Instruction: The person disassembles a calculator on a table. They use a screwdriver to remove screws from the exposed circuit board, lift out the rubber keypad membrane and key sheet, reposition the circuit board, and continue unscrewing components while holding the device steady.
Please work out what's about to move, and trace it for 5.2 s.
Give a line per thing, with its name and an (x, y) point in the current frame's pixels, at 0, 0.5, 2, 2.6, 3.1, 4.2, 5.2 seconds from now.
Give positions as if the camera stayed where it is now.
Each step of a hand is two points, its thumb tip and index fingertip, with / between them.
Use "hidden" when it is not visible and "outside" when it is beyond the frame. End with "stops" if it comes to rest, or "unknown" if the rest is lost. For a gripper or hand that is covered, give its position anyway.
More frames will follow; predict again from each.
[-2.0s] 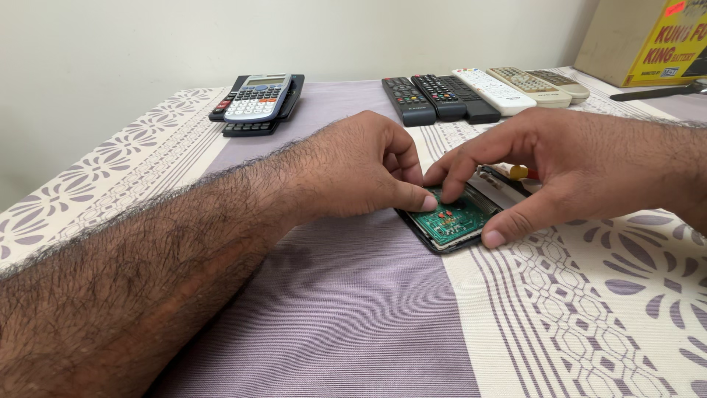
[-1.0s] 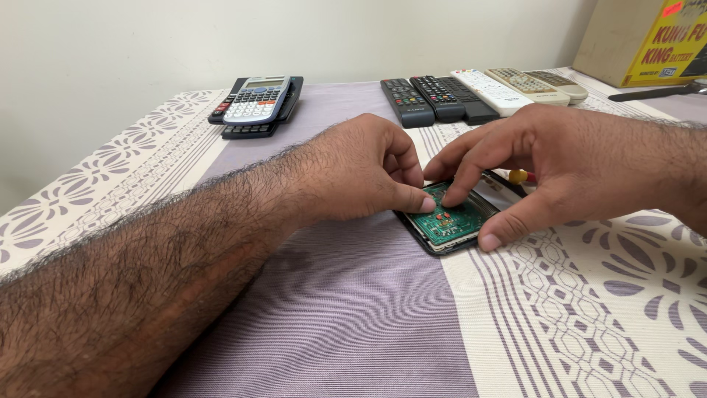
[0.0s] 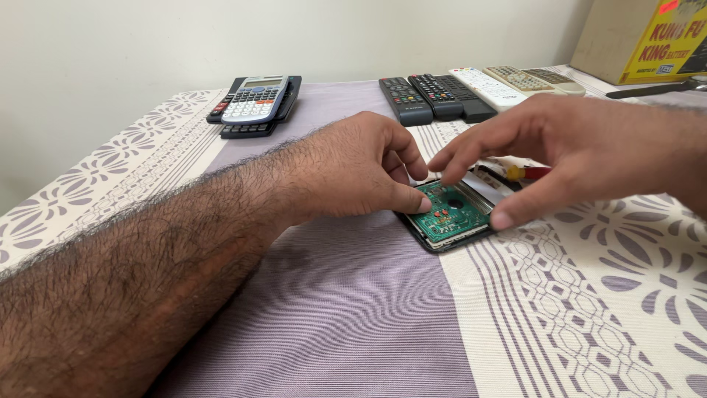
left hand: (433, 205)/(413, 185) (426, 203)/(437, 186) (454, 231)/(459, 186) (448, 229)/(438, 181) (448, 231)/(439, 184) (451, 232)/(439, 183) (454, 234)/(464, 198)
right hand: (499, 228)/(450, 190) (515, 212)/(468, 171) (519, 211)/(470, 171) (517, 212)/(468, 170) (523, 211)/(472, 169) (515, 205)/(470, 168) (509, 198)/(486, 182)

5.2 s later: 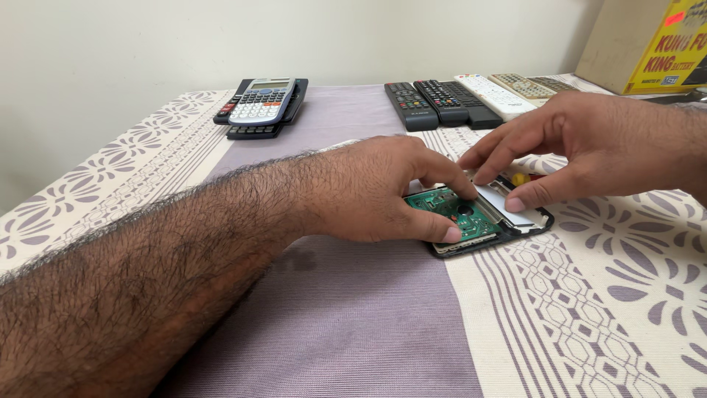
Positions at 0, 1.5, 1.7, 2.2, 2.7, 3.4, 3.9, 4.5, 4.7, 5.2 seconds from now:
red and yellow screwdriver: (537, 179) (537, 179) (537, 179) (537, 179) (537, 179) (537, 179) (537, 179) (568, 182) (557, 174) (545, 138)
left hand: (460, 239)/(470, 204) (448, 221)/(437, 168) (446, 217)/(435, 172) (445, 224)/(432, 177) (445, 226)/(431, 170) (440, 230)/(407, 212) (458, 253)/(417, 191) (452, 256)/(403, 201) (457, 220)/(399, 212) (445, 215)/(411, 199)
right hand: (515, 205)/(492, 188) (486, 211)/(463, 182) (474, 215)/(448, 188) (466, 223)/(447, 190) (472, 225)/(449, 198) (484, 166)/(465, 150) (527, 153)/(518, 146) (525, 186)/(533, 178) (507, 171)/(521, 165) (487, 171)/(491, 158)

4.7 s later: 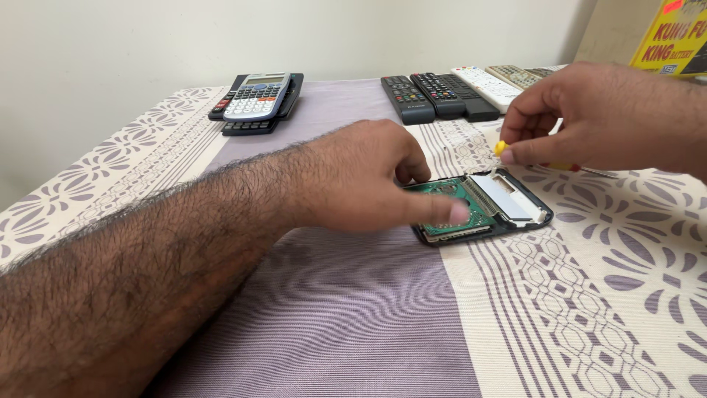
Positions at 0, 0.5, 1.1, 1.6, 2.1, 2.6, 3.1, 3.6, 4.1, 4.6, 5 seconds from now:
opened black calculator with green circuit board: (474, 206) (476, 206) (477, 207) (479, 208) (481, 206) (482, 214) stops
red and yellow screwdriver: (552, 161) (539, 124) (517, 159) (517, 148) (525, 146) (521, 153) (546, 100) (559, 81) (562, 63) (531, 116) (525, 123)
left hand: (453, 211)/(395, 205) (440, 207)/(407, 191) (442, 204)/(413, 188) (445, 208)/(408, 190) (453, 206)/(418, 187) (447, 215)/(412, 194) (453, 215)/(416, 199) (450, 217)/(421, 190) (450, 218)/(423, 189) (452, 221)/(418, 193) (451, 222)/(419, 194)
right hand: (504, 162)/(518, 155) (483, 162)/(487, 149) (459, 219)/(466, 175) (474, 224)/(471, 171) (475, 232)/(470, 166) (464, 187)/(477, 172) (510, 122)/(519, 129) (570, 8)/(537, 79) (536, 58)/(540, 74) (499, 154)/(506, 150) (494, 160)/(506, 154)

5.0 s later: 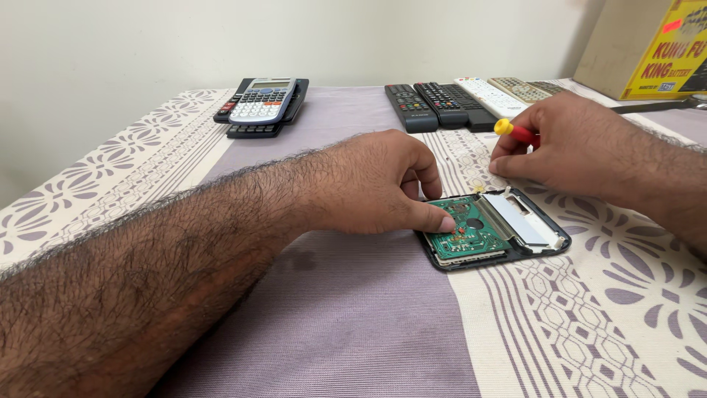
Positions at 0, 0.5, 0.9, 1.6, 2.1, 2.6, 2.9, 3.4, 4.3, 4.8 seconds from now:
red and yellow screwdriver: (530, 138) (522, 142) (519, 143) (479, 182) (478, 182) (490, 182) (490, 180) (487, 182) (497, 115) (470, 127)
left hand: (454, 231)/(424, 203) (451, 231)/(421, 203) (453, 229)/(422, 204) (451, 228)/(420, 166) stops
right hand: (497, 172)/(508, 166) (492, 171)/(502, 164) (489, 158)/(500, 162) (460, 219)/(461, 208) (457, 221)/(456, 206) (466, 222)/(461, 220) (473, 223)/(465, 219) (474, 221)/(468, 218) (496, 87)/(471, 124) (460, 150)/(442, 129)

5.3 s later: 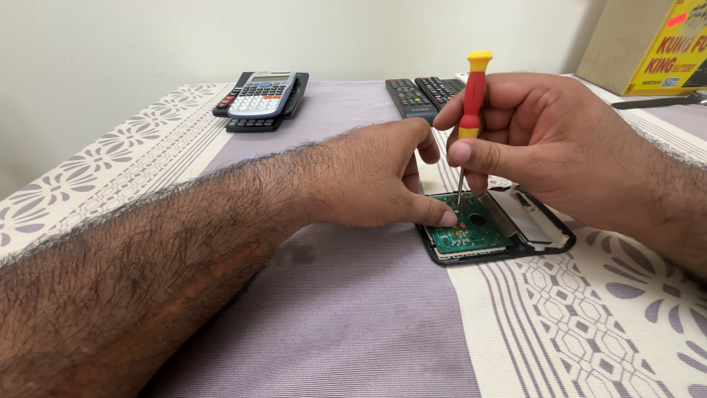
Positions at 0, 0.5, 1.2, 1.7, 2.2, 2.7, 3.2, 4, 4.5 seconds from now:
red and yellow screwdriver: (470, 125) (468, 130) (462, 132) (458, 132) (457, 134) (457, 134) (460, 134) (463, 134) (468, 138)
left hand: (456, 221)/(423, 165) (458, 222)/(431, 162) (470, 83)/(447, 94) (466, 93)/(454, 101) (461, 91)/(461, 100) (477, 112)/(450, 109) (464, 100)/(474, 112) (467, 104)/(470, 103) (489, 115)/(470, 115)
right hand: (459, 147)/(442, 128) (457, 152)/(439, 133) (450, 162)/(439, 153) (446, 142)/(433, 159) (464, 144)/(448, 158) (458, 150)/(446, 157) (462, 149)/(446, 154) (469, 146)/(452, 154) (450, 156)/(443, 155)

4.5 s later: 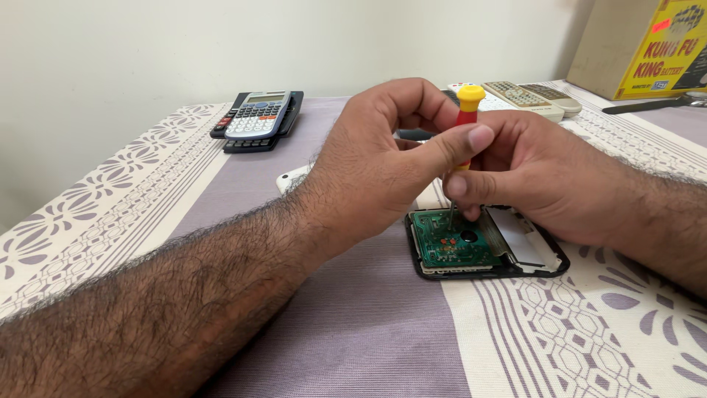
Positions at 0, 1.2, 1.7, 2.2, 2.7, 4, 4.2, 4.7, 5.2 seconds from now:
left hand: (480, 138)/(462, 137) (462, 131)/(456, 132) (491, 136)/(467, 137) (481, 129)/(469, 132) (469, 129)/(478, 136) (470, 136)/(453, 130) (475, 137)/(456, 133) (473, 139)/(455, 137) (465, 127)/(467, 131)
right hand: (445, 175)/(438, 174) (456, 180)/(435, 184) (448, 191)/(440, 188) (445, 195)/(436, 187) (447, 203)/(442, 189) (453, 197)/(447, 180) (451, 198)/(439, 182) (449, 198)/(434, 184) (462, 181)/(444, 185)

